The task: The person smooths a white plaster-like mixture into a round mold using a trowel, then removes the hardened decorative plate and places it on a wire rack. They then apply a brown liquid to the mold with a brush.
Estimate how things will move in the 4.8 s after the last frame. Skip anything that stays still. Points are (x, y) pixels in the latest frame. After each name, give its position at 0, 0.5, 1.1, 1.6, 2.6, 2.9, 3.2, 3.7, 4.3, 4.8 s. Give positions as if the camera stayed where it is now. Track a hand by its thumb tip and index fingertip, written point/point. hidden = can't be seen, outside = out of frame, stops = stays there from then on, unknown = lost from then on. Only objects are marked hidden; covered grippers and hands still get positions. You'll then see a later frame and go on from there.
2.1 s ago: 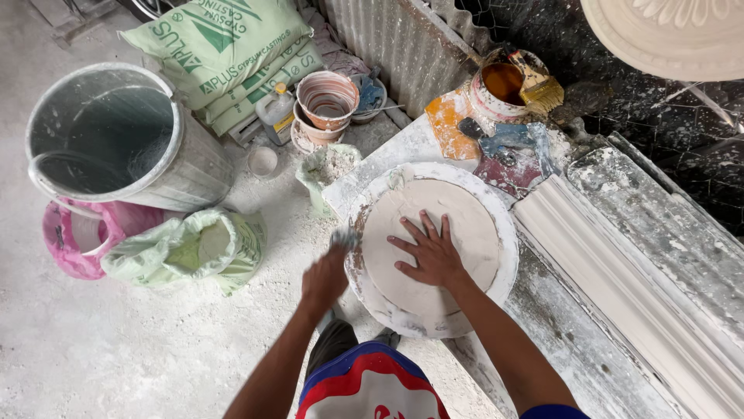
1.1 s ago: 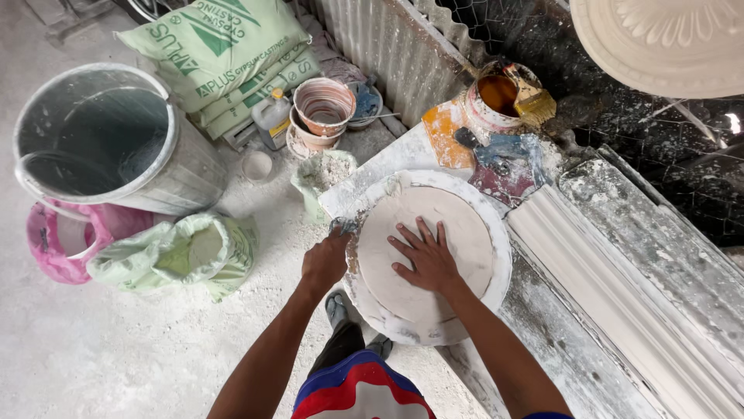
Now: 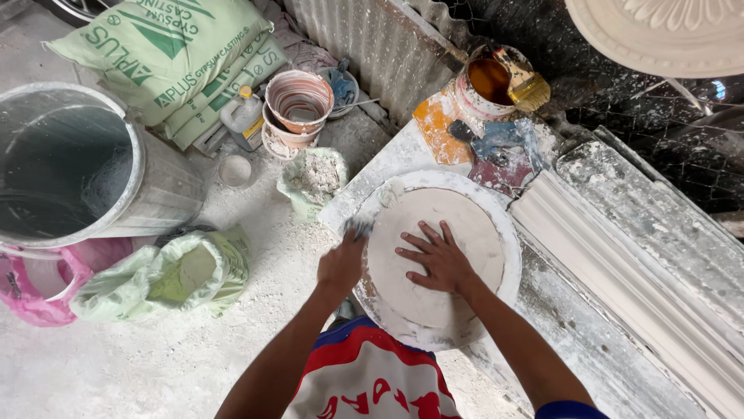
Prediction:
small metal scraper trowel: (358, 228) (359, 236) (359, 247) (361, 232) (359, 226) (356, 231) (353, 234) (362, 211) (352, 235) (374, 204)
left hand: (352, 267)/(362, 246) (356, 271)/(366, 251) (350, 279)/(364, 258) (355, 260)/(366, 244) (349, 252)/(360, 240) (344, 252)/(360, 241) (348, 252)/(362, 237) (350, 241)/(364, 225) (341, 254)/(360, 240) (359, 232)/(371, 222)
right hand: (407, 276)/(398, 251) (406, 279)/(397, 253) (388, 209)/(389, 197) (388, 234)/(401, 220) (396, 231)/(402, 231) stops

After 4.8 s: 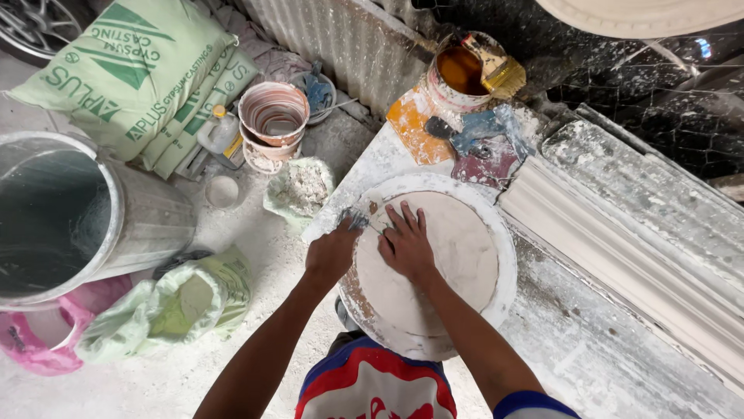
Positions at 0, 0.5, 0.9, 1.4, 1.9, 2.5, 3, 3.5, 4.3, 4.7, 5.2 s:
small metal scraper trowel: (352, 221) (346, 227) (349, 221) (370, 203) (360, 205) (354, 221) (360, 214) (359, 209) (356, 226) (360, 232) (351, 241)
left hand: (341, 252)/(352, 240) (341, 251)/(353, 236) (339, 242)/(358, 228) (351, 230)/(368, 219) (349, 229)/(365, 216) (344, 241)/(360, 227) (345, 235)/(361, 225) (342, 236)/(358, 224) (344, 250)/(363, 235) (351, 257)/(372, 233) (339, 268)/(354, 242)
right hand: (381, 243)/(386, 241) (382, 243)/(387, 242) (382, 241)/(388, 240) (381, 241)/(386, 238) (382, 242)/(387, 238) (385, 242)/(391, 240) (411, 256)/(407, 237) (488, 287)/(511, 279) (496, 247)/(512, 240) (492, 242)/(507, 232) (491, 232)/(502, 220)

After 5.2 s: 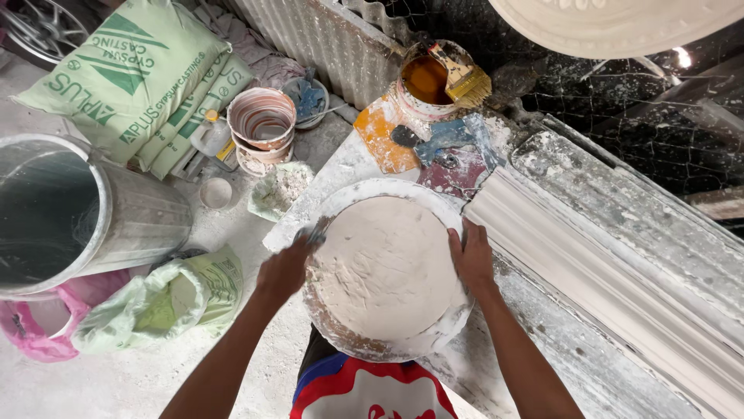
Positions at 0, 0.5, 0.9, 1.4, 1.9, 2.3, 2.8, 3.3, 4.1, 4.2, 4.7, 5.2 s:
round mold filled with white plaster: (387, 269) (388, 268) (391, 266) (388, 266) (387, 261) (384, 260) (386, 257) (385, 259) (379, 262) (378, 262) (376, 263) (377, 256)
small metal scraper trowel: (312, 236) (296, 258) (305, 228) (301, 249) (305, 243) (304, 236) (311, 229) (302, 241) (297, 220) (299, 217) (305, 218) (280, 235)
left hand: (298, 262)/(315, 237) (289, 282)/(308, 259) (295, 249)/(314, 233) (291, 279)/(310, 255) (294, 268)/(316, 247) (298, 264)/(316, 243) (306, 251)/(324, 228) (295, 265)/(312, 241) (293, 239)/(307, 223) (290, 242)/(306, 223) (300, 241)/(314, 225) (264, 266)/(288, 240)
right hand: (451, 232)/(465, 220) (447, 222)/(458, 209) (448, 214)/(454, 202) (439, 205)/(443, 194) (427, 189)/(430, 183) (406, 179)/(407, 174) (403, 175)/(405, 170) (402, 174)/(404, 170) (402, 178)/(405, 175) (401, 177)/(404, 173) (398, 181)/(400, 174) (424, 307)/(449, 314)

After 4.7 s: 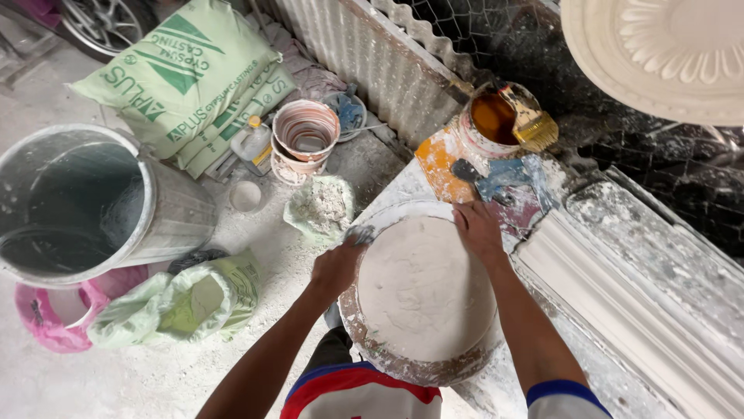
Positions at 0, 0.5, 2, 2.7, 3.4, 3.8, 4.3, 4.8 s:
round mold filled with white plaster: (423, 291) (418, 282) (421, 280) (423, 276) (423, 276) (423, 277) (426, 274) (426, 271)
small metal scraper trowel: (359, 237) (334, 252) (351, 249) (343, 251) (346, 243) (323, 278) (329, 258) (326, 256)
left hand: (352, 260)/(367, 245) (317, 282)/(342, 259) (342, 268)/(363, 255) (342, 276)/(357, 254) (343, 265)/(349, 241) (327, 286)/(326, 274) (332, 262)/(333, 253) (329, 261)/(330, 252)
right hand: (455, 213)/(457, 206) (466, 342)/(487, 351) (502, 306)/(503, 312) (502, 300)/(504, 306) (501, 303)/(502, 311) (498, 307)/(498, 314) (500, 309)/(497, 316) (500, 299)/(498, 308)

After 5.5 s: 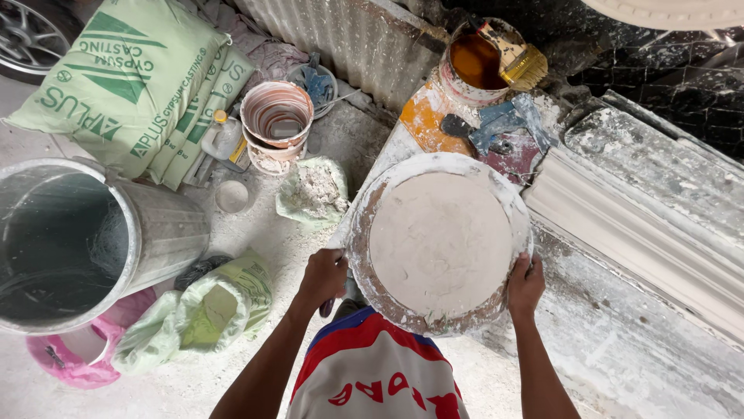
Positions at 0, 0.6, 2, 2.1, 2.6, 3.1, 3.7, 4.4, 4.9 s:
round mold filled with white plaster: (439, 244) (437, 247) (441, 242) (440, 242) (441, 244) (440, 244) (440, 245) (430, 265) (436, 268)
small metal scraper trowel: (341, 258) (340, 250) (355, 251) (357, 252) (358, 232) (360, 213) (361, 211) (351, 267) (356, 229)
left hand: (344, 256)/(343, 268) (345, 258)/(344, 250) (354, 276)/(364, 253) (358, 277)/(367, 255) (360, 252)/(361, 234) (354, 240)/(367, 219) (368, 224)/(346, 208) (353, 298)/(358, 268) (360, 244)/(368, 231)
right hand: (524, 253)/(518, 259) (522, 251)/(520, 255) (530, 249)/(525, 249) (529, 244)/(524, 244) (528, 229)/(527, 229) (527, 233)/(529, 228) (528, 264)/(523, 269) (452, 250)/(461, 226) (408, 256)/(412, 228)

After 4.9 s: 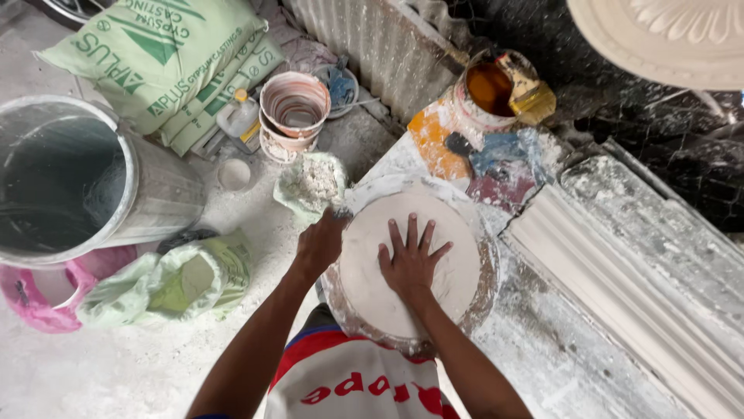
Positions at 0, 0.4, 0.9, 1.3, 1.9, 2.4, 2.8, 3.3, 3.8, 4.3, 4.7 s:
small metal scraper trowel: (339, 213) (342, 222) (342, 223) (338, 227) (351, 208) (368, 196) (374, 197) (331, 229) (321, 243) (335, 217) (325, 228)
left hand: (341, 228)/(351, 217) (340, 238)/(349, 220) (333, 243)/(353, 221) (332, 243)/(350, 228) (343, 225)/(362, 212) (363, 208)/(378, 205) (363, 213)/(387, 203) (324, 252)/(339, 232) (313, 270)/(332, 247) (324, 239)/(344, 223) (311, 253)/(330, 236)
right hand: (384, 249)/(394, 222) (382, 248)/(390, 222) (381, 247)/(388, 221) (379, 248)/(386, 220) (381, 248)/(386, 221) (381, 248)/(386, 222) (383, 246)/(388, 219) (379, 246)/(386, 220) (380, 247)/(384, 220) (413, 268)/(430, 245) (459, 302)/(489, 318)

